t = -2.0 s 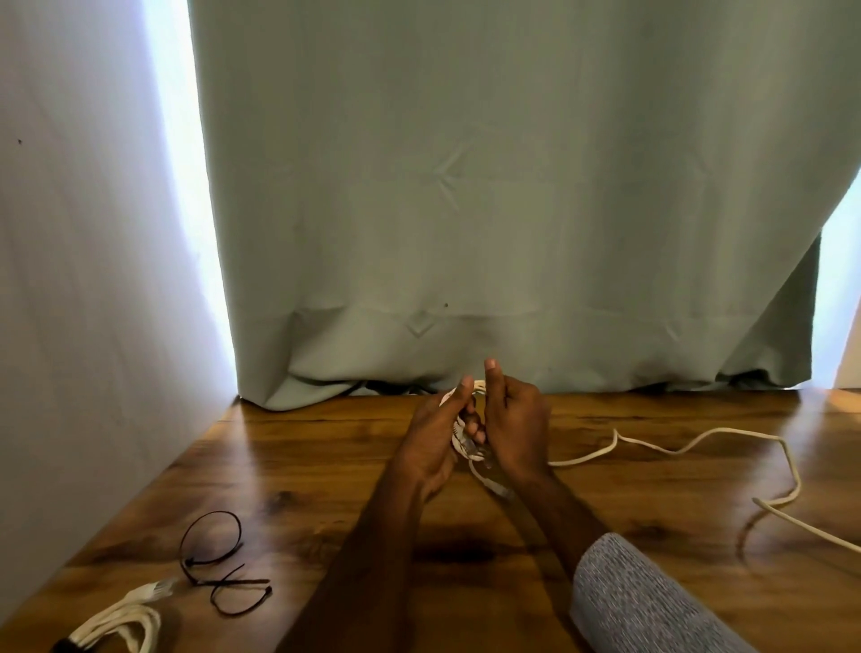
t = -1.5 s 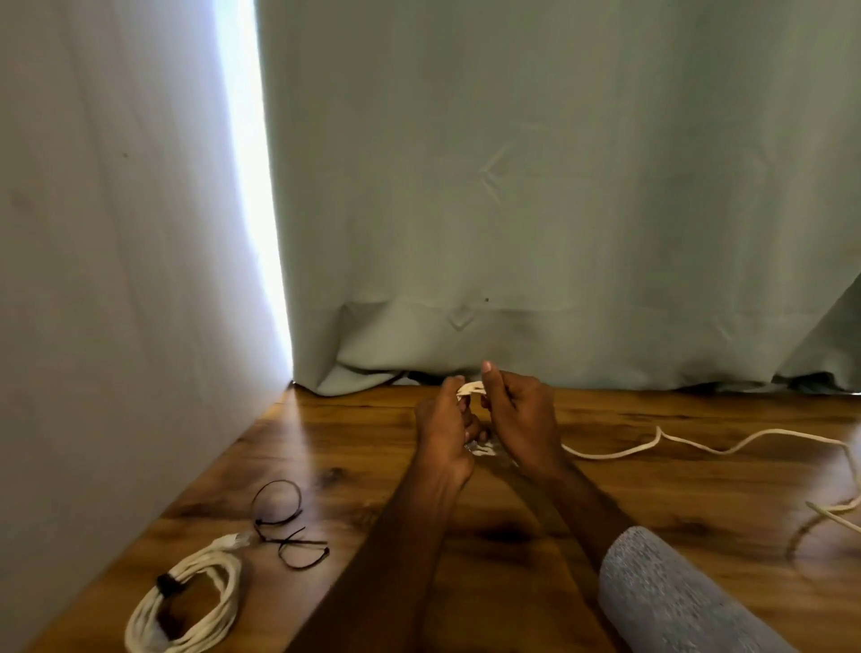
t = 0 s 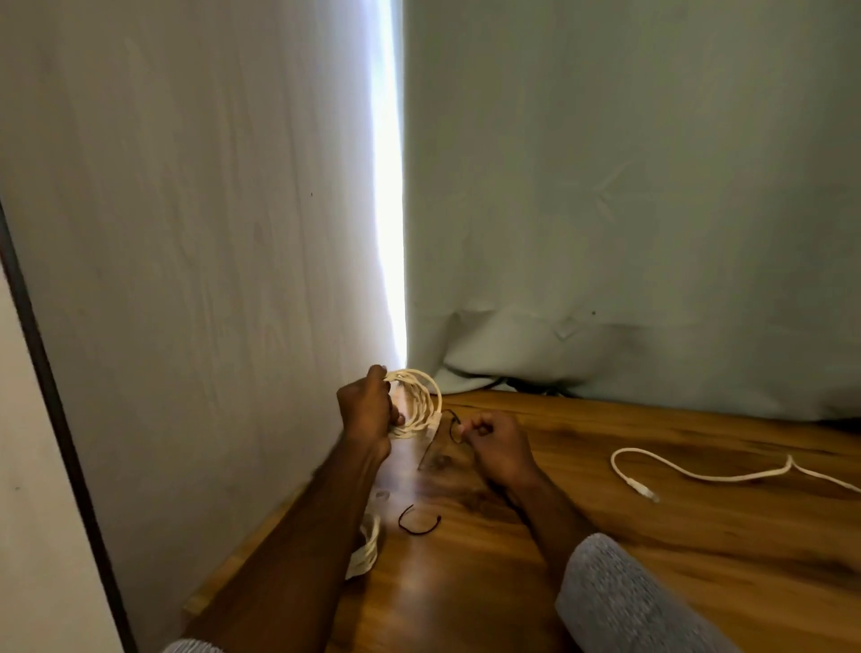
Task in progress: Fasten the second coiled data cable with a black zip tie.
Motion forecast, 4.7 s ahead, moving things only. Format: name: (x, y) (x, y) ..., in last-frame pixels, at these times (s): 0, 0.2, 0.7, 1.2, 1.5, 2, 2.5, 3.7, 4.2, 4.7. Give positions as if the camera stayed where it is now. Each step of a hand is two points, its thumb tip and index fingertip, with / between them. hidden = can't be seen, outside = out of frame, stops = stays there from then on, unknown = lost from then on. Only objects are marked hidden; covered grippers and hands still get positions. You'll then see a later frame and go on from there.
white coiled data cable: (413, 403) (453, 404) (570, 423) (567, 427) (542, 421) (572, 426) (580, 436) (564, 398) (581, 394) (589, 405)
black zip tie: (448, 425) (501, 405) (602, 386) (577, 377) (552, 409) (583, 397) (586, 420) (568, 427) (572, 401) (559, 377)
left hand: (385, 373)/(388, 390) (424, 375)/(431, 390) (561, 371)/(562, 409) (567, 407)/(571, 413) (537, 401)/(538, 408) (572, 412)/(579, 412) (572, 424)/(589, 422) (520, 369)/(545, 396) (552, 383)/(568, 398) (565, 388)/(579, 407)
right hand: (461, 428)/(458, 435) (515, 418)/(512, 417) (600, 420)/(586, 412) (592, 418)/(584, 416) (574, 432)/(580, 437) (617, 379)/(604, 376) (580, 412)/(573, 402) (582, 418)/(580, 441) (580, 414)/(572, 420) (585, 408)/(573, 420)

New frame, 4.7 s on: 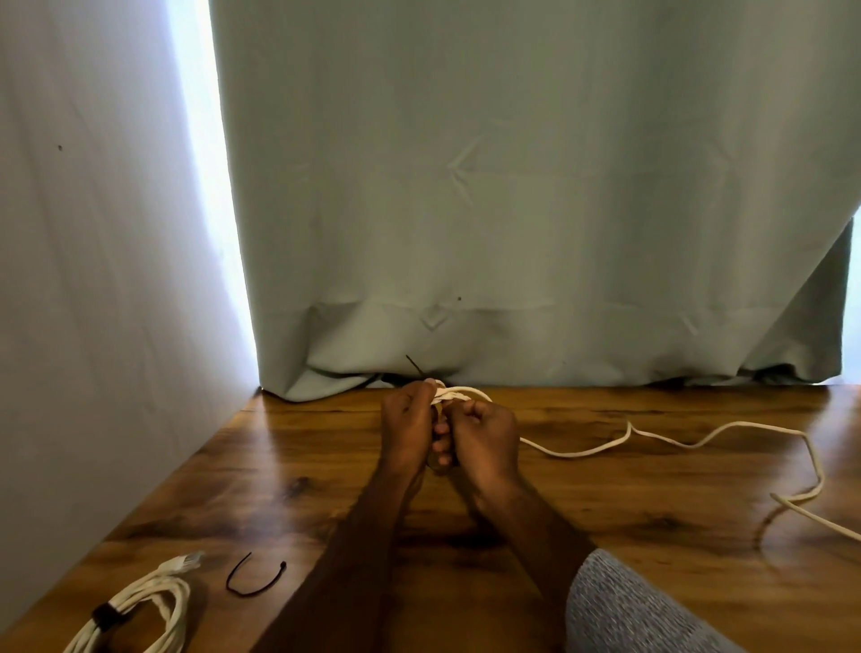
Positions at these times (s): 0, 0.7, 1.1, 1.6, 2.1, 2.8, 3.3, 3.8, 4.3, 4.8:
white coiled data cable: (455, 399) (481, 450) (481, 451) (445, 459) (446, 459) (469, 449) (472, 447) (458, 446) (454, 456) (474, 457)
black zip tie: (420, 373) (464, 386) (496, 361) (439, 400) (438, 400) (461, 382) (485, 366) (448, 370) (447, 381) (474, 378)
left hand: (430, 383)/(445, 402) (467, 405)/(476, 428) (468, 401)/(481, 417) (441, 401)/(454, 410) (438, 403)/(448, 417) (449, 391)/(468, 400) (460, 398)/(469, 408) (436, 397)/(449, 411) (444, 403)/(457, 412) (456, 396)/(476, 401)
right hand: (450, 403)/(438, 418) (464, 391)/(456, 394) (511, 339)/(510, 336) (443, 438)/(435, 429) (443, 428)/(435, 424) (454, 401)/(458, 397) (502, 338)/(505, 334) (452, 405)/(469, 362) (442, 415)/(438, 403) (457, 403)/(454, 404)

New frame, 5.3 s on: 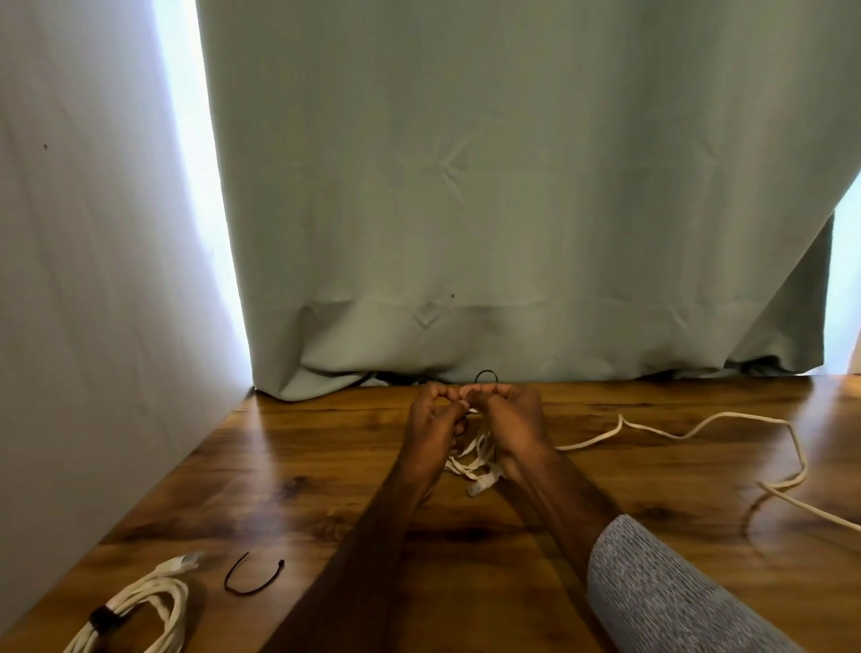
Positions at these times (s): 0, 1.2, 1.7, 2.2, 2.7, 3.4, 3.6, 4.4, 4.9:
white coiled data cable: (474, 451) (470, 443) (459, 458) (442, 451) (431, 442) (449, 447) (443, 441) (449, 442) (458, 434)
black zip tie: (486, 374) (451, 390) (444, 410) (432, 409) (425, 416) (439, 411) (434, 417) (439, 400) (446, 396)
left hand: (464, 402)/(462, 404) (450, 394)/(461, 401) (441, 397)/(452, 397) (434, 404)/(441, 406) (418, 401)/(423, 409) (429, 398)/(436, 402) (428, 396)/(434, 406) (435, 394)/(443, 397) (436, 389)/(446, 393)
right hand: (466, 395)/(461, 392) (451, 386)/(450, 381) (446, 412)/(436, 396) (423, 450)/(425, 427) (429, 447)/(434, 425) (440, 431)/(438, 434) (438, 450)/(442, 457) (449, 412)/(445, 406) (449, 408)/(456, 390)

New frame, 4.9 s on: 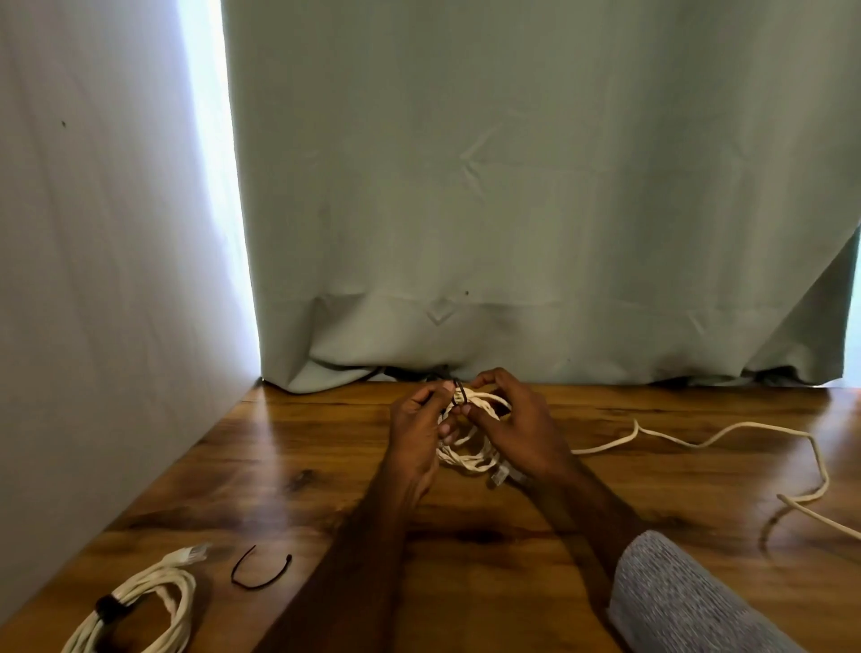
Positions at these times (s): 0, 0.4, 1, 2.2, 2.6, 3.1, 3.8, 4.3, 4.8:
white coiled data cable: (471, 434) (475, 436) (502, 455) (522, 456) (519, 468) (468, 455) (459, 441) (463, 447) (466, 444)
black zip tie: (460, 394) (464, 398) (492, 408) (520, 395) (505, 390) (456, 415) (452, 418) (463, 404) (455, 402)
left hand: (450, 387)/(460, 392) (456, 390)/(466, 396) (487, 400)/(501, 407) (502, 400)/(514, 404) (502, 406)/(515, 422) (457, 398)/(467, 405) (455, 395)/(462, 405) (458, 393)/(465, 407) (451, 393)/(459, 406)
right hand: (463, 407)/(470, 389) (467, 424)/(460, 409) (489, 406)/(471, 414) (538, 359)/(535, 362) (502, 345)/(498, 353) (452, 435)/(446, 432) (451, 442)/(445, 443) (467, 423)/(476, 405) (457, 420)/(475, 423)

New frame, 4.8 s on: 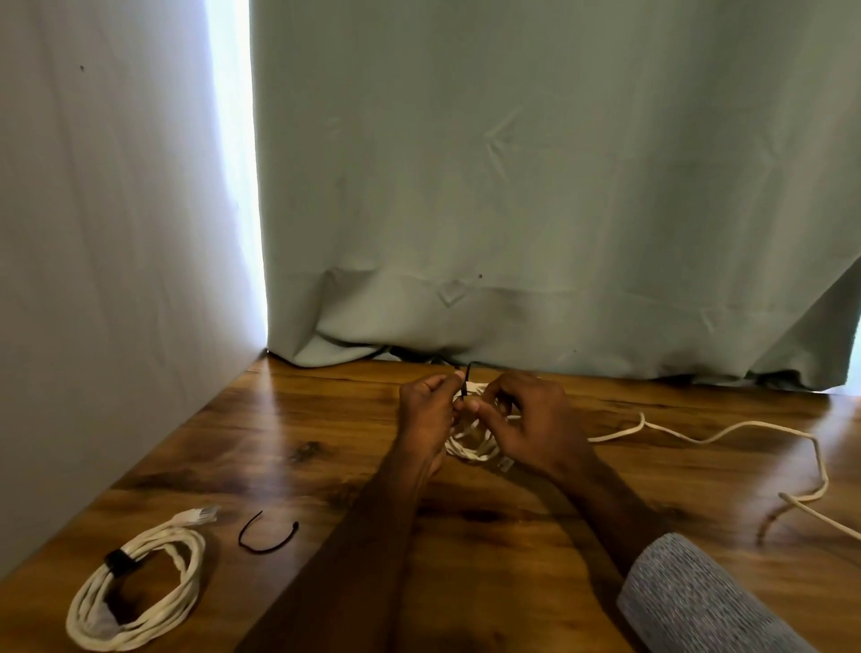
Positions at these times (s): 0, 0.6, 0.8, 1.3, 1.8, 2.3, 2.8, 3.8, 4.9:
white coiled data cable: (474, 425) (478, 428) (479, 432) (477, 436) (487, 435) (506, 443) (509, 437) (522, 432) (514, 439)
black zip tie: (465, 384) (475, 378) (477, 385) (478, 388) (488, 391) (503, 398) (508, 388) (527, 382) (513, 382)
left hand: (461, 374)/(469, 388) (463, 376)/(469, 386) (468, 375)/(475, 386) (472, 376)/(481, 392) (482, 379)/(491, 394) (497, 388)/(507, 398) (501, 389)/(517, 393) (521, 391)/(529, 396) (501, 388)/(514, 392)
right hand: (468, 401)/(485, 405) (492, 377)/(483, 383) (485, 395)/(482, 399) (484, 404)/(490, 394) (490, 401)/(502, 389) (512, 383)/(497, 406) (514, 375)/(506, 385) (529, 367)/(522, 382) (519, 366)/(516, 360)

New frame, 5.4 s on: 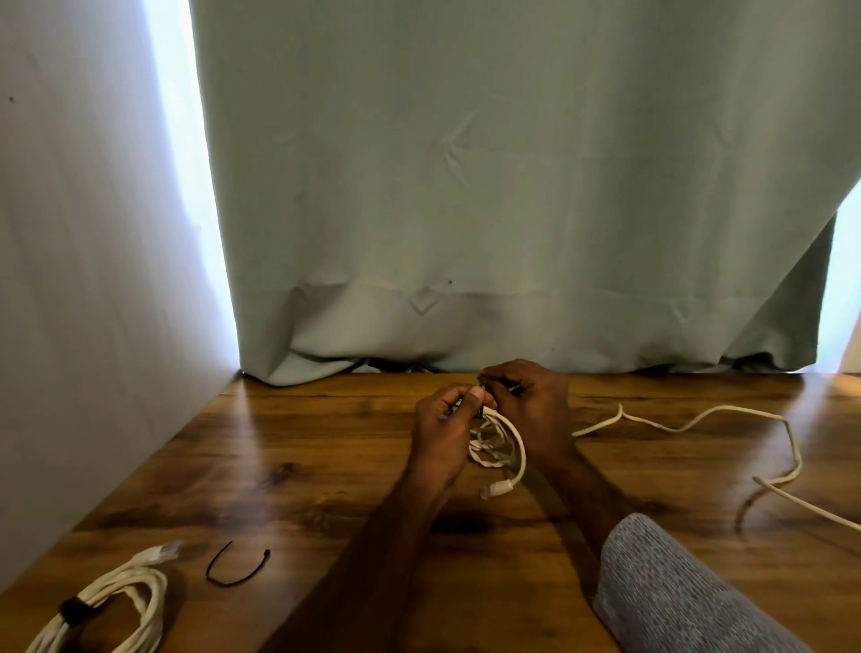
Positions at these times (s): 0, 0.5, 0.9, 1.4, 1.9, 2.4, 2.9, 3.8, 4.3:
white coiled data cable: (492, 440) (488, 441) (489, 436) (487, 436) (487, 437) (482, 438) (489, 438) (497, 428) (480, 423)
left hand: (475, 390)/(490, 402) (473, 387)/(486, 398) (469, 385)/(485, 397) (467, 386)/(482, 397) (468, 387)/(481, 398) (464, 390)/(475, 397) (477, 390)/(483, 401) (490, 401)/(490, 390) (468, 396)/(473, 395)
right hand: (489, 379)/(482, 371) (483, 378)/(477, 371) (484, 377)/(476, 369) (480, 379)/(472, 373) (474, 380)/(469, 373) (472, 382)/(464, 372) (488, 367)/(486, 370) (511, 339)/(507, 342) (509, 348)/(502, 341)

